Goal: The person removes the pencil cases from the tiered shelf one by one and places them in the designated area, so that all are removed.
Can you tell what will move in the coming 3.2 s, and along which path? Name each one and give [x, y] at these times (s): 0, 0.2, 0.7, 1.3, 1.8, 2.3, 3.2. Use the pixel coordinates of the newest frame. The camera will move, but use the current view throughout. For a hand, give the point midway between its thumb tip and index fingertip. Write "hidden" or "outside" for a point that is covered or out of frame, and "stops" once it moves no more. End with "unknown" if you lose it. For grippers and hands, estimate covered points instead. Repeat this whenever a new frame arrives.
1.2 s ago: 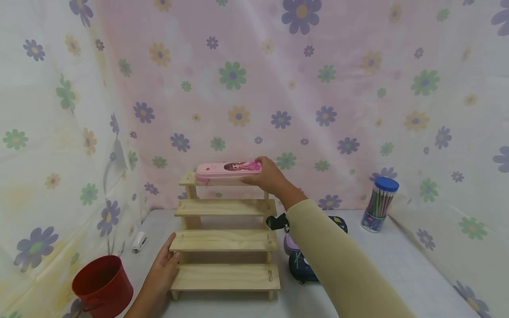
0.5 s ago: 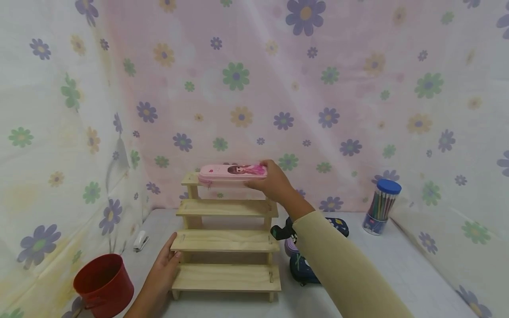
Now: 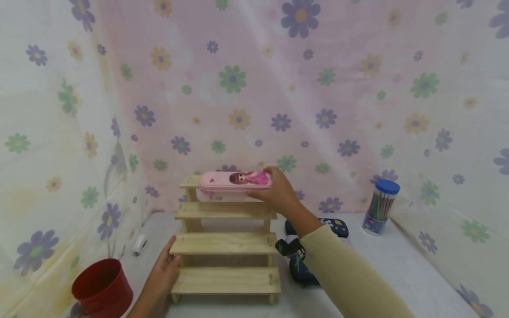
pink pencil case with girl picture: [235, 181] [238, 187] [254, 201] [278, 227] [300, 242] [314, 254] [336, 290]
right hand: [260, 181] [263, 187] [280, 202] [304, 229] [325, 244] [341, 257] [362, 289]

